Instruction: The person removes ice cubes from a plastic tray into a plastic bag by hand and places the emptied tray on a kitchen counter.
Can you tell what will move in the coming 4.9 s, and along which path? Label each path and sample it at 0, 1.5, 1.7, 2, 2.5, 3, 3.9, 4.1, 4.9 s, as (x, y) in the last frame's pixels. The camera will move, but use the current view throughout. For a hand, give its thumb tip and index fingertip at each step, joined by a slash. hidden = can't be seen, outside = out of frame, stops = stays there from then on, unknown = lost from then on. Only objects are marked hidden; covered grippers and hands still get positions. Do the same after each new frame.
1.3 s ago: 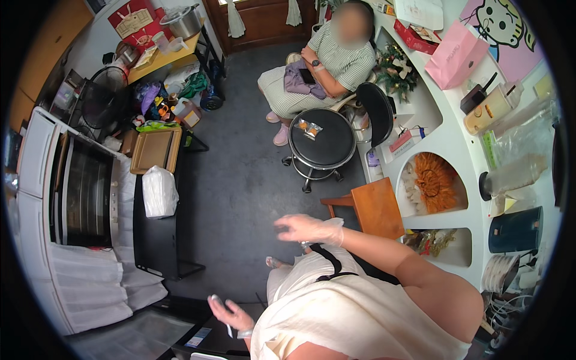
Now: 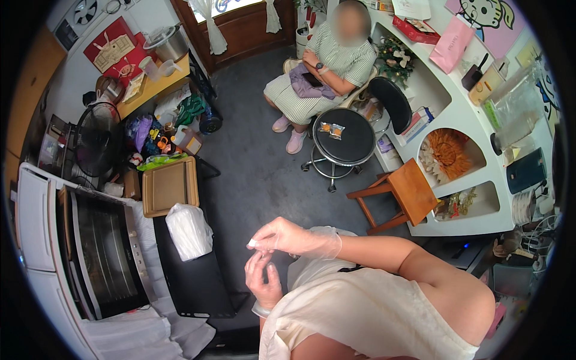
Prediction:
white paper strip: (253, 244) (302, 250) (303, 251) (315, 245) (328, 206) (332, 215) (318, 252) (317, 247) (308, 259)
left hand: (273, 265)/(268, 255) (294, 237)/(295, 235) (295, 239)/(296, 237) (303, 237)/(303, 234) (220, 250)/(227, 244) unknown
right hand: (254, 246)/(248, 248) (300, 243)/(285, 229) (298, 243)/(287, 231) (297, 234)/(290, 229) (327, 192)/(328, 197) (329, 210)/(324, 213) (298, 243)/(282, 234) (297, 240)/(279, 228) (289, 250)/(271, 239)

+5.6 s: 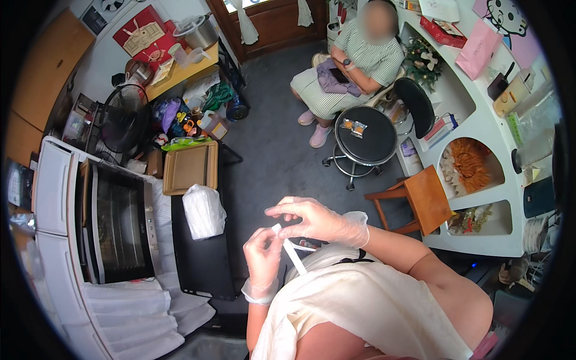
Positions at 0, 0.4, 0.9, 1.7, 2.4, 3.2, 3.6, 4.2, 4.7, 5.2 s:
white paper strip: (290, 248) (298, 247) (286, 198) (297, 221) (282, 204) (287, 228) (287, 226) (286, 222) (294, 222) (296, 221)
left hand: (282, 234)/(279, 234) (290, 234)/(290, 230) (288, 199)/(291, 197) (293, 214)/(293, 209) (275, 203)/(271, 195) (286, 242)/(283, 227) (284, 238)/(279, 225) (286, 228)/(284, 222) (291, 228)/(289, 226) (298, 231)/(296, 226)
right hand: (280, 233)/(272, 219) (285, 228)/(282, 226) (286, 184)/(281, 173) (300, 214)/(295, 212) (295, 211)/(287, 193) (297, 227)/(291, 224) (297, 228)/(290, 224) (299, 219)/(291, 214) (300, 221)/(295, 218) (301, 217)/(298, 215)

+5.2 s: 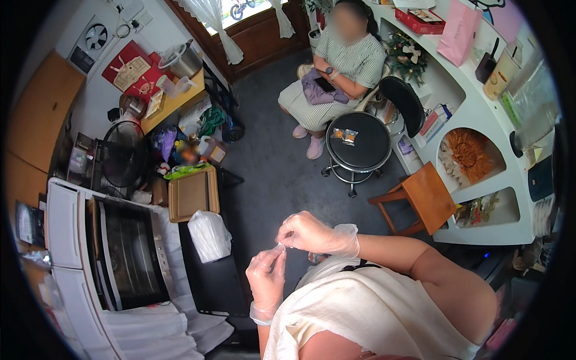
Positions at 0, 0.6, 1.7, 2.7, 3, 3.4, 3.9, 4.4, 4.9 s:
white paper strip: (280, 245) (273, 258) (229, 285) (210, 242) (206, 187) (219, 144) (197, 103) (188, 84) (205, 49)
left hand: (283, 254)/(280, 250) (280, 260)/(272, 258) (235, 284)/(231, 280) (202, 244)/(205, 240) (204, 187)/(203, 185) (219, 147)/(218, 143) (197, 107)/(196, 105) (189, 86)/(188, 82) (207, 51)/(207, 50)
right hand: (285, 241)/(282, 239) (278, 254)/(273, 252) (228, 285)/(229, 282) (209, 237)/(205, 238) (205, 185)/(201, 186) (219, 141)/(216, 141) (196, 102)/(197, 104) (189, 84)/(189, 83) (205, 47)/(206, 48)

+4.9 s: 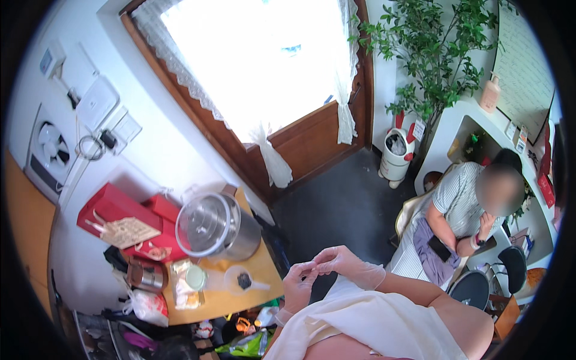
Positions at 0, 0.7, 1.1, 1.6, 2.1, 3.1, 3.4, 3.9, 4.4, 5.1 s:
white paper strip: (313, 265) (339, 151) (331, 129) (376, 159) hidden hidden hidden hidden hidden hidden
left hand: (318, 271)/(315, 265) (337, 157)/(338, 153) (327, 132)/(329, 130) (323, 131)/(324, 133) (327, 136)/(327, 140) (290, 105)/(279, 110) (321, 112)/(325, 112) (372, 149)/(383, 139) (393, 211)/(408, 210) (390, 307)/(395, 317)
right hand: (317, 268)/(314, 266) (340, 154)/(339, 153) (331, 129)/(331, 128) (377, 157)/(378, 158) (397, 153)/(399, 158) (377, 219)/(378, 220) (373, 229)/(374, 230) (359, 177)/(362, 175) (354, 203)/(363, 199) (392, 282)/(400, 282)

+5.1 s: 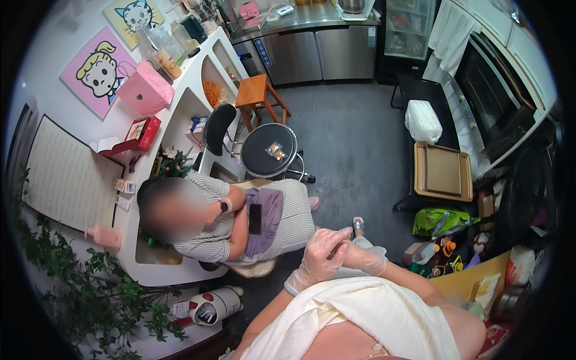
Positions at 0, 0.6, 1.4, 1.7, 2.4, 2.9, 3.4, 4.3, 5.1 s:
white digital kitchen scale: (284, 10) (284, 10) (284, 10) (284, 10) (284, 10) (284, 10) (284, 10) (285, 12) (302, 11)
left hand: (345, 243)/(348, 229) (393, 112)/(392, 103) (326, 39)/(326, 35) (314, 38)/(313, 35) (307, 19)/(305, 18) (287, 15)/(285, 14) (264, 24)/(262, 23) stops
right hand: (323, 256)/(316, 249) (402, 138)/(401, 142) (360, 57)/(359, 60) (349, 51)/(349, 53) (328, 24)/(328, 26) (309, 16)/(308, 19) (284, 13)/(284, 16) (293, 17)/(293, 18) (314, 15)/(313, 17)

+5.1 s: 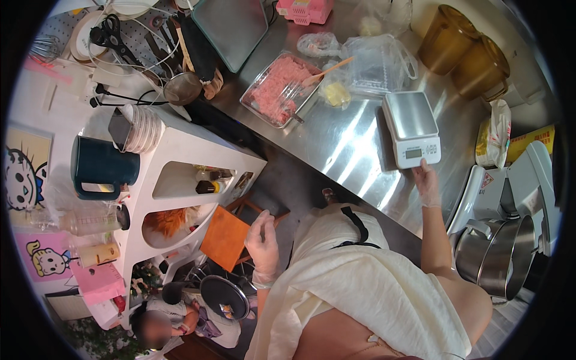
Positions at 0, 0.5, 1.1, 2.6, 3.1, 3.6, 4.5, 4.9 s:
white digital kitchen scale: (413, 128) (405, 140) (436, 163) hidden hidden hidden hidden hidden
left hand: (270, 223)/(267, 214) (266, 224)/(266, 213) (282, 202)/(281, 190) (303, 334)/(296, 333) outside outside outside outside
right hand: (423, 159)/(419, 154) (410, 171)/(408, 164) (433, 191)/(429, 188) (279, 263)/(281, 264) (304, 347)/(302, 346) outside outside outside

